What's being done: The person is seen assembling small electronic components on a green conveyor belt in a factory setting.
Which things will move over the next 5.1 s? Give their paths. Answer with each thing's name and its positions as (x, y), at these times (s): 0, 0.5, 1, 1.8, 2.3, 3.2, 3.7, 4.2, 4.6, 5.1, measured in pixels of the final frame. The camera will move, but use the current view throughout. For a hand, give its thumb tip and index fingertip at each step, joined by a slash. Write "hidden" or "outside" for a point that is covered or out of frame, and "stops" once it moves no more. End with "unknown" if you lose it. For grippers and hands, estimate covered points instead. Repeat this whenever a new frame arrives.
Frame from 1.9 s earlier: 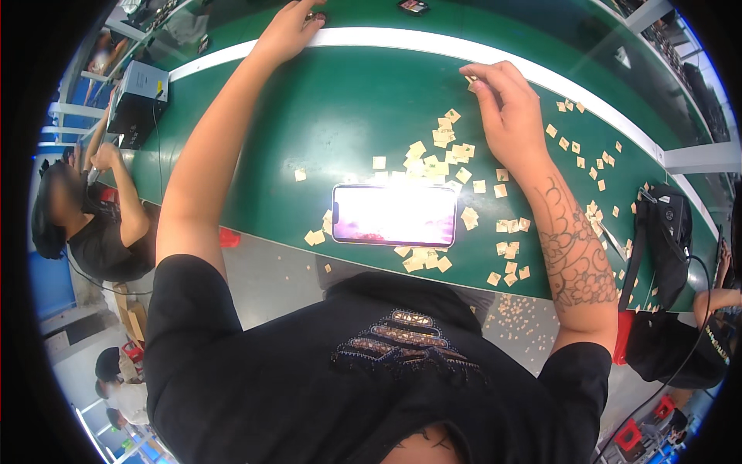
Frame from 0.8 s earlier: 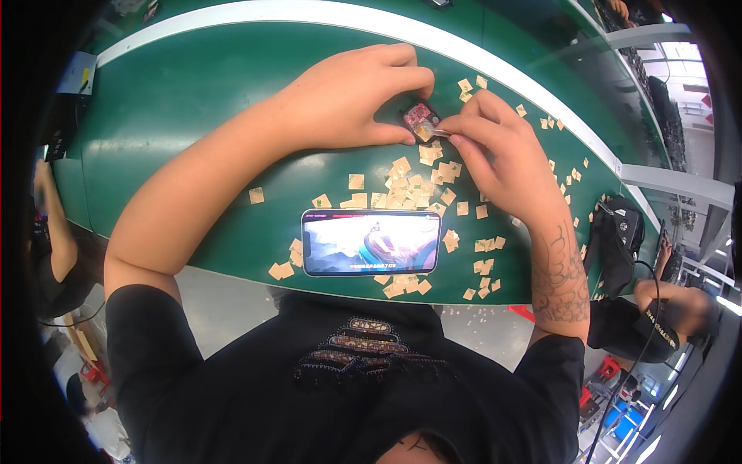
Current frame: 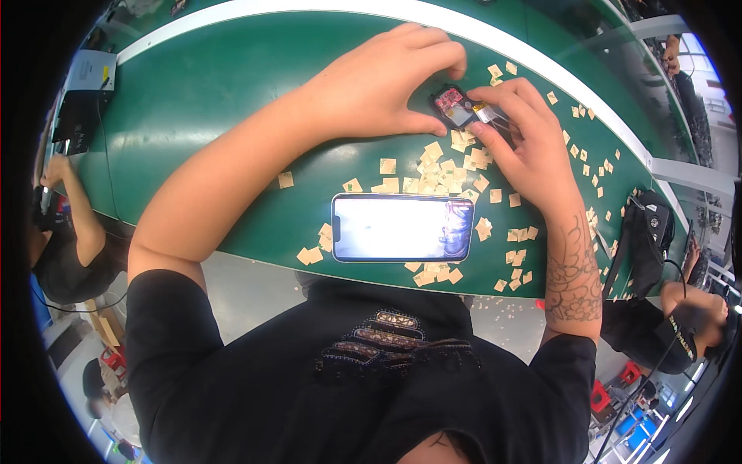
small black module with red circuit board and battery: (454, 107) (459, 115) (456, 113) (462, 120) (457, 117) (467, 112) (463, 29) hidden hidden hidden
small black module with red circuit board and battery: hidden hidden hidden hidden hidden outside outside outside outside (463, 110)
left hand: (434, 112)/(446, 76) (429, 127)/(455, 95) (428, 123)/(452, 94) (439, 128)/(450, 112) (435, 130)/(459, 103) (438, 128)/(466, 94) (443, 34)/(464, 15) outside outside (435, 127)/(490, 72)
right hand: (478, 125)/(479, 100) (483, 134)/(484, 106) (479, 124)/(478, 103) (485, 118)/(481, 100) (472, 124)/(472, 108) (475, 117)/(476, 91) (501, 89)/(510, 69) (509, 86)/(505, 80) (504, 85)/(500, 81) (491, 125)/(481, 113)

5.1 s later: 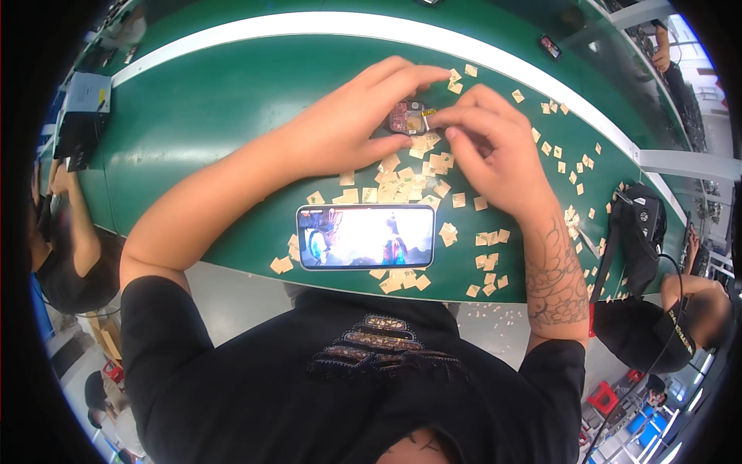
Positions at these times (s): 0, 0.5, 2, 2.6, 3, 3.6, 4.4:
metal tweezers: (446, 125) hidden (449, 134) (471, 126) (477, 128) (474, 128) (470, 122)
left hand: (399, 137)/(447, 78) (407, 140)/(467, 83) (394, 137)/(431, 93) (395, 143)/(416, 104) (393, 147)/(407, 120) (395, 144)/(414, 113) (394, 143)/(406, 123)

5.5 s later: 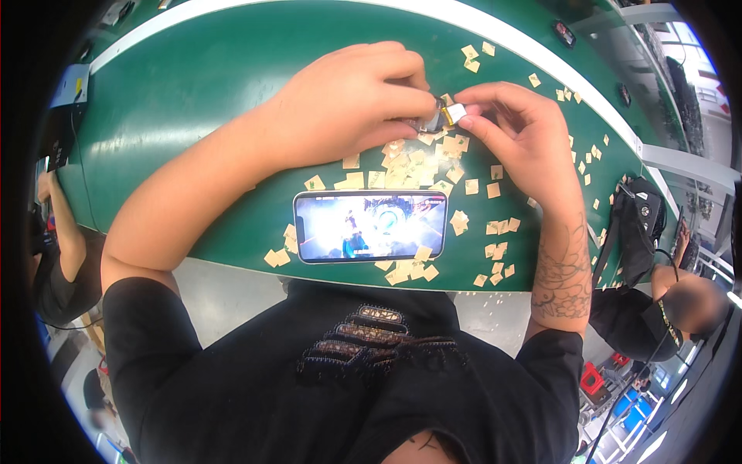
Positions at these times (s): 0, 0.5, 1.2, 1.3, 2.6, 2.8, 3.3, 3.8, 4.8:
small black module with red circuit board and battery: (430, 117) (427, 117) (426, 117) (426, 117) (424, 116) (425, 116) (428, 101) outside hidden
small black module with red circuit board and battery: hidden hidden hidden hidden hidden outside outside outside (430, 102)
metal tweezers: (496, 113) (493, 116) (481, 120) (481, 120) (476, 104) hidden hidden hidden (456, 85)
left hand: (400, 128)/(422, 115) (401, 124)/(421, 107) (400, 128)/(426, 104) (401, 128)/(430, 101) (407, 132)/(437, 92) (407, 134)/(437, 94) (417, 112)/(424, 87) outside (383, 103)/(433, 75)
right hand: (462, 120)/(460, 98) (460, 122)/(458, 101) (450, 120)/(448, 100) (449, 120)/(447, 99) (443, 116)/(445, 89) (439, 125)/(442, 96) (431, 114)/(438, 95) (476, 82)/(477, 75) (465, 90)/(453, 80)

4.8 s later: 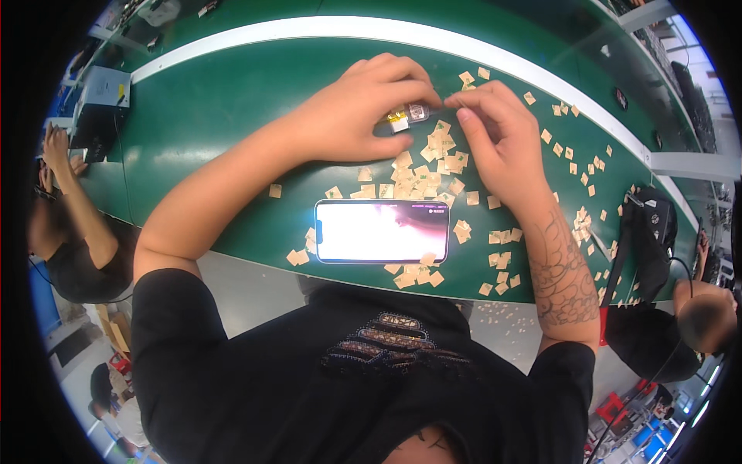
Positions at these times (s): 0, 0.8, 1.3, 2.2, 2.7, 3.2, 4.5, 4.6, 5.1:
small black module with red circuit board and battery: (408, 115) (353, 104) (347, 114) (375, 97) (392, 121) (397, 115) (387, 118) (387, 119) (393, 117)
metal tweezers: (452, 107) (434, 132) (439, 130) (469, 113) (468, 124) (476, 130) (464, 123) stops
left hand: (393, 127)/(433, 100) (385, 134)/(432, 82) (395, 139)/(431, 94) (387, 124)/(422, 81) (397, 138)/(415, 121) (394, 144)/(413, 130) (401, 139)/(422, 104) (399, 143)/(419, 108) (398, 145)/(415, 106)
right hand: (460, 111)/(449, 102) (437, 138)/(429, 123) (450, 129)/(446, 120) (461, 119)/(473, 111) (439, 130)/(438, 113) (448, 132)/(443, 113) (434, 130)/(430, 111) stops

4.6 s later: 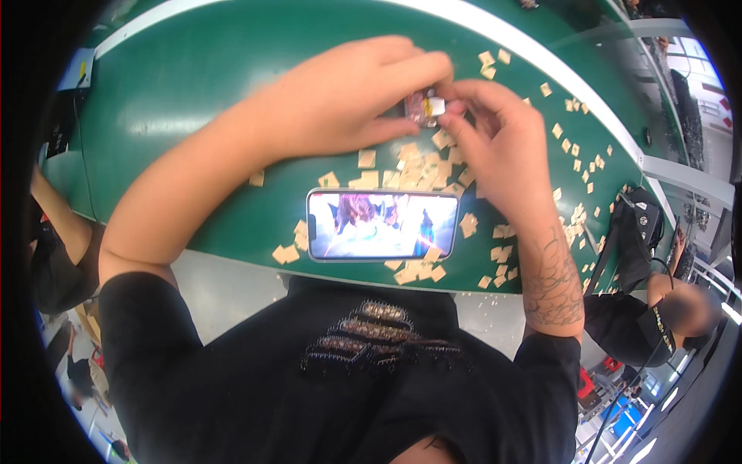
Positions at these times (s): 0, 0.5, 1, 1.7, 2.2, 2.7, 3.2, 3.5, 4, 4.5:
small black module with red circuit board and battery: (423, 107) (426, 105) (424, 113) (441, 110) (483, 105) outside outside stops
small black module with red circuit board and battery: hidden hidden hidden hidden outside outside outside (404, 10) (431, 93) (418, 90)
metal tweezers: (475, 113) (474, 112) (472, 108) (481, 100) hidden hidden hidden hidden (461, 100) (444, 105)
left hand: (405, 125)/(436, 88) (403, 126)/(432, 85) (405, 127)/(437, 86) (405, 117)/(441, 80) (425, 108)/(428, 86) outside outside outside (403, 118)/(434, 72) (415, 119)/(421, 77)
right hand: (443, 115)/(442, 95) (442, 113)/(439, 94) (443, 117)/(441, 94) (448, 98)/(453, 84) (444, 101)/(445, 89) (506, 65)/(502, 70) (498, 60)/(489, 54) (496, 62)/(485, 50) (468, 108)/(459, 95) (460, 119)/(459, 105)

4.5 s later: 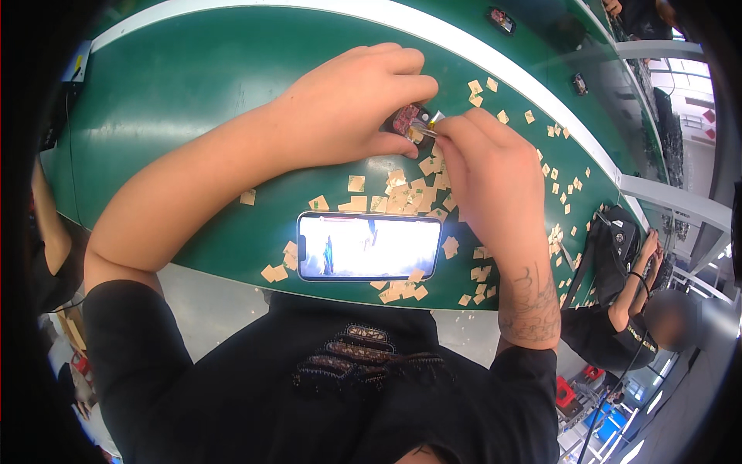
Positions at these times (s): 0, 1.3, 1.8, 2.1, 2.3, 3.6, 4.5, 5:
small black module with red circuit board and battery: (412, 123) (417, 141) (419, 141) (419, 145) (422, 145) (421, 149) (509, 29) (531, 42)
small black module with red circuit board and battery: hidden hidden hidden hidden hidden hidden outside (392, 5)
metal tweezers: (431, 132) (461, 123) (472, 131) (462, 127) (455, 126) (457, 124) hidden hidden
left hand: (403, 145)/(412, 105) (387, 144)/(412, 119) (387, 139)/(407, 120) (389, 145)/(407, 127) (390, 145)/(406, 124) (399, 139)/(415, 97) (467, 7)/outside outside
right hand: (446, 147)/(446, 134) (429, 127)/(434, 119) (441, 146)/(438, 118) (444, 136)/(437, 117) (439, 132)/(435, 115) (429, 124)/(430, 101) (451, 110)/(464, 90) (455, 97)/(453, 97)

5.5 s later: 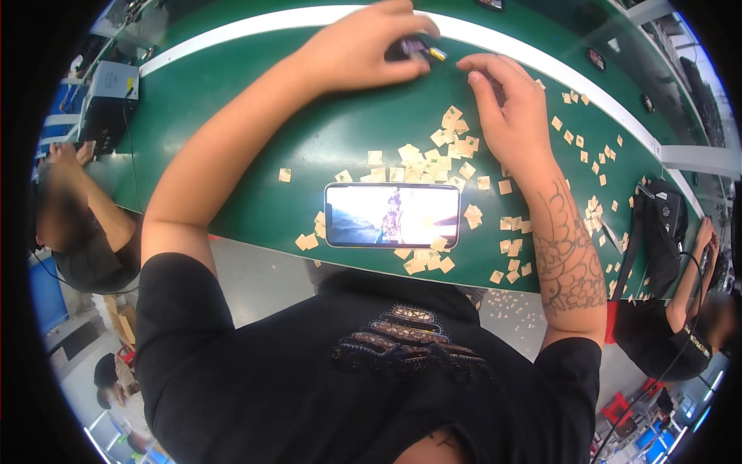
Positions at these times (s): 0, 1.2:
small black module with red circuit board and battery: (413, 50) (418, 97)
left hand: (420, 63)/(431, 37) (408, 115)/(424, 80)
right hand: (474, 73)/(464, 65) (457, 108)/(450, 98)

